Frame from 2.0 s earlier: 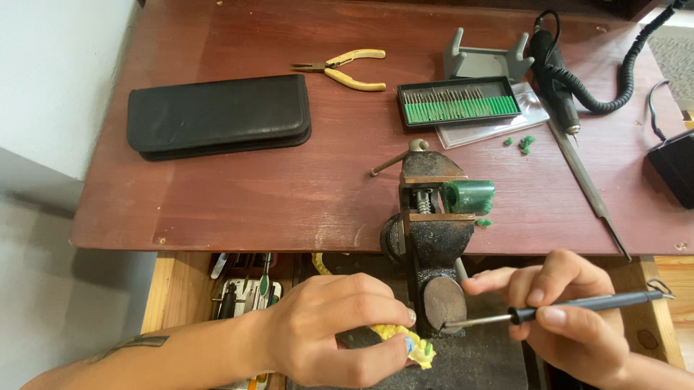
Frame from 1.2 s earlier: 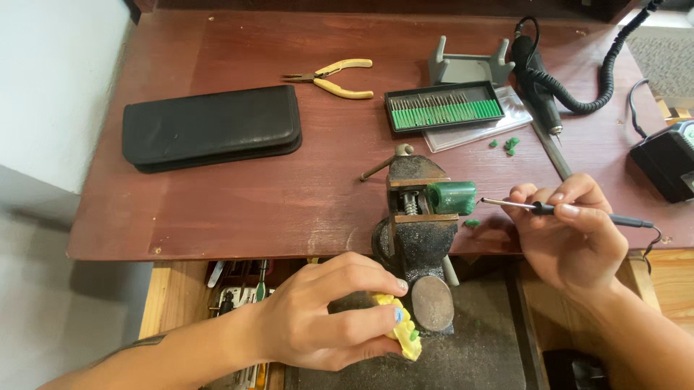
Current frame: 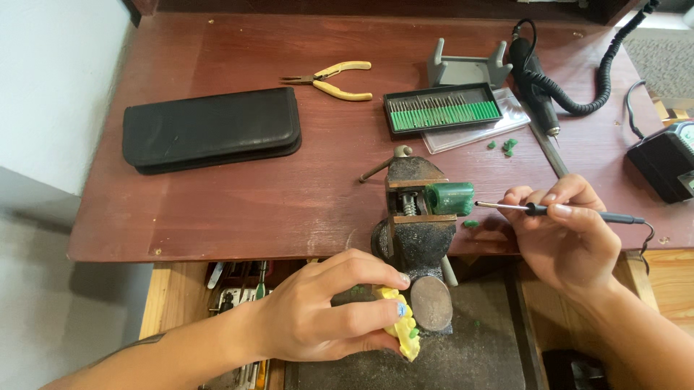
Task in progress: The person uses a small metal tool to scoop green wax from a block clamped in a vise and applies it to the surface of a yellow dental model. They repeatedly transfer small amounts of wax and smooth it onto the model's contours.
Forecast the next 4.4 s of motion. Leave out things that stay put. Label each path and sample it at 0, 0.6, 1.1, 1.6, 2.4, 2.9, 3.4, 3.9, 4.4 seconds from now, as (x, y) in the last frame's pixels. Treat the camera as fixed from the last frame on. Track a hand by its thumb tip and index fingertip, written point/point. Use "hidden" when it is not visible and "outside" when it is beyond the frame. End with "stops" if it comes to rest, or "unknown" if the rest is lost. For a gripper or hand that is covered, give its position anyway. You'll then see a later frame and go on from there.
yellow dental model: (402, 325) (403, 325) (403, 325) (402, 325) (402, 324) (404, 326) (395, 327) (383, 302) (386, 301)
black wax pen with metal tip: (558, 212) (559, 213) (559, 213) (562, 214) (538, 316) (540, 318) (544, 313) (534, 314) (528, 307)
left hand: (399, 346)/(398, 311) (401, 346)/(396, 311) (401, 346)/(396, 311) (400, 345)/(396, 311) (401, 342)/(397, 308) (405, 361)/(401, 299) (394, 330)/(401, 288) (370, 300)/(396, 270) (371, 294)/(398, 267)
right hand: (554, 214)/(555, 208) (556, 215)/(556, 207) (553, 214)/(555, 206) (557, 215)/(557, 208) (533, 322)/(529, 314) (539, 325)/(532, 315) (543, 318)/(538, 310) (531, 328)/(528, 312) (523, 322)/(523, 304)

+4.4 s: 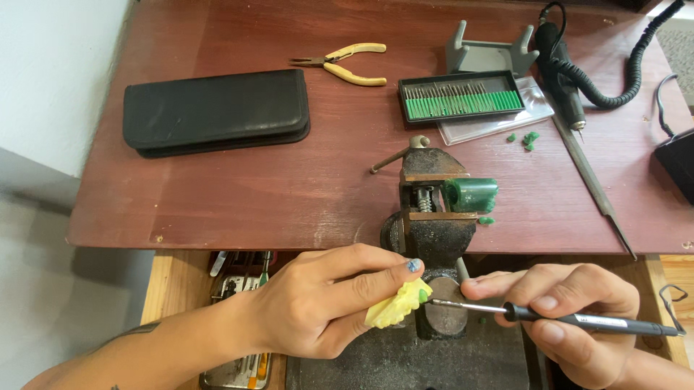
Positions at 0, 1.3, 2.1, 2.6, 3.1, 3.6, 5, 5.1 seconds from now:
yellow dental model: (398, 304) (400, 304) (400, 305) (396, 305) (384, 292) (382, 277) (391, 335) (391, 335)
black wax pen with metal tip: (551, 317) (551, 313) (553, 309) (593, 246) (585, 218) stops
left hand: (381, 296)/(412, 269) (386, 301)/(412, 270) (383, 302)/(413, 268) (386, 309)/(402, 275) (368, 311)/(365, 286) (363, 278)/(367, 254) (351, 364)/(391, 305) (353, 361)/(394, 304)
right hand: (543, 332)/(545, 314) (545, 327)/(545, 309) (547, 315)/(544, 303) (598, 250)/(588, 240) (580, 220)/(579, 217) stops

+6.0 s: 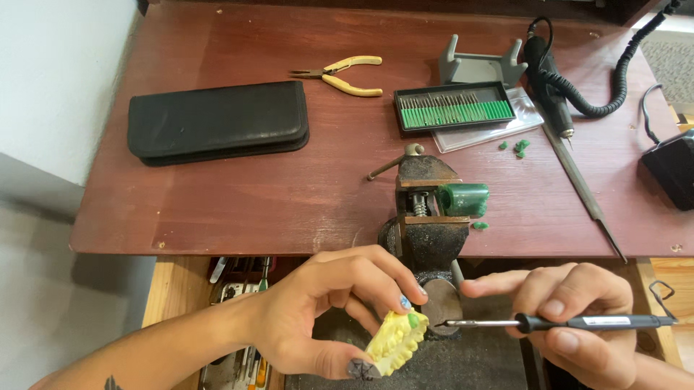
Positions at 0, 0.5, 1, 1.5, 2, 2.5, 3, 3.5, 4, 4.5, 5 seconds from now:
yellow dental model: (396, 341) (397, 336) (396, 335) (395, 334) (394, 333) (393, 333) (393, 334) (393, 347) (396, 322) (400, 319) (396, 313)
black wax pen with metal tip: (556, 323) (544, 323) (540, 321) (539, 319) (536, 317) (536, 314) (538, 310) (554, 298) (578, 224) (571, 221) (570, 220)
left hand: (362, 366)/(399, 309) (364, 340)/(405, 296) (365, 339)/(403, 293) (363, 335)/(404, 293) (361, 338)/(403, 293) (361, 339)/(403, 293) (362, 343)/(403, 297) (363, 374)/(409, 321) (363, 311)/(394, 289) (371, 387)/(408, 272) (372, 384)/(396, 260)
right hand: (562, 335)/(557, 315) (542, 336)/(541, 320) (540, 335)/(536, 316) (537, 333)/(535, 314) (533, 329)/(530, 311) (533, 327)/(531, 310) (536, 324)/(533, 306) (553, 303)/(545, 294) (579, 226)/(571, 223) (569, 224)/(565, 220) (569, 222)/(568, 218)

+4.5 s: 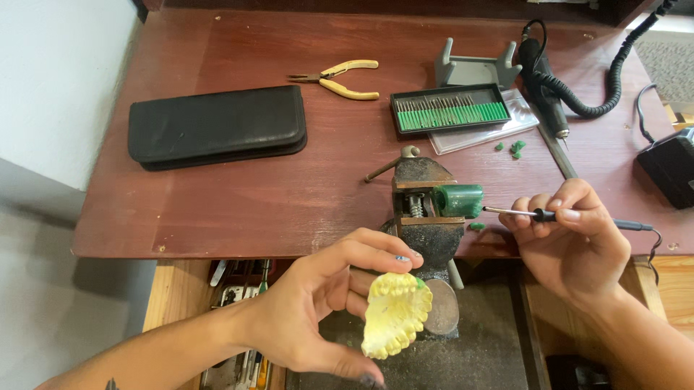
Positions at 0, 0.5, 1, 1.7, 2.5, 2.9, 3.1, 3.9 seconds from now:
yellow dental model: (396, 315) (393, 310) (390, 306) (386, 292) (400, 305) (399, 300) stops
black wax pen with metal tip: (566, 219) (565, 218) (566, 218) (563, 217) (545, 311) (535, 305) stops
left hand: (368, 382)/(404, 269) (370, 380)/(393, 258) (366, 371)/(388, 259) (369, 344)/(373, 330) (409, 348)/(396, 298) (408, 348)/(394, 289) stops
right hand: (564, 221)/(560, 218) (564, 219)/(563, 216) (562, 221)/(562, 217) (562, 219)/(560, 216) (545, 318)/(539, 304) (530, 309)/(528, 300) (528, 308)/(526, 300) (527, 308)/(521, 297)

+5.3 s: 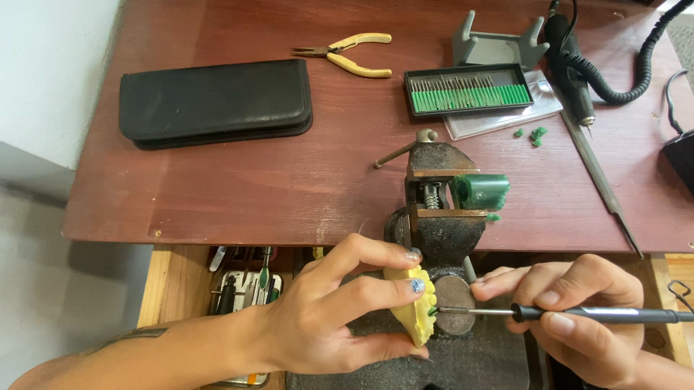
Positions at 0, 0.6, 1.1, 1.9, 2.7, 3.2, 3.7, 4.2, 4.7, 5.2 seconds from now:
yellow dental model: (415, 304) (415, 305) (414, 307) (410, 322) (413, 331) (414, 336) stops
black wax pen with metal tip: (562, 314) (563, 314) (565, 316) (597, 218) (593, 219) (594, 220) (592, 219) (592, 220) (592, 219) (581, 326)
left hand: (420, 354)/(413, 292) (421, 355)/(412, 293) (420, 358)/(411, 297) (419, 362)/(403, 318) (414, 357)/(403, 317) (409, 360)/(407, 326) stops
right hand: (553, 318)/(550, 306) (557, 317)/(552, 308) (558, 321)/(553, 311) (594, 218)/(591, 214) (588, 221)/(589, 217) (591, 222)/(587, 217) (587, 221)/(586, 217) (587, 222)/(586, 218) (587, 219)/(588, 215) (590, 334)/(579, 321)

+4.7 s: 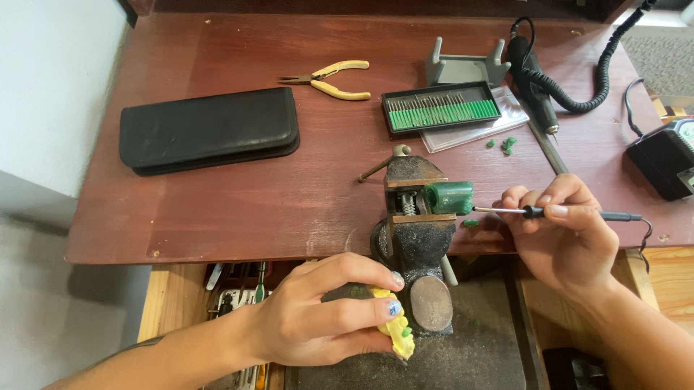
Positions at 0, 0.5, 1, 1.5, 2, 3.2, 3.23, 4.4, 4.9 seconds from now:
black wax pen with metal tip: (556, 213) (544, 305) (533, 317) (530, 318) (531, 317) (534, 314) (534, 314) (554, 289) (564, 211)
left hand: (396, 346)/(388, 312) (402, 343)/(386, 312) (402, 339)/(384, 316) (403, 336)/(385, 316) (406, 336)/(387, 314) (403, 338)/(385, 314) (404, 338)/(385, 314) stops
right hand: (552, 214)/(552, 210) (551, 311)/(543, 301) (528, 320)/(525, 317) (525, 319)/(522, 315) (523, 320)/(523, 317) (526, 314)/(525, 314) (526, 316)/(525, 313) (551, 294)/(542, 288) (565, 210)/(559, 208)

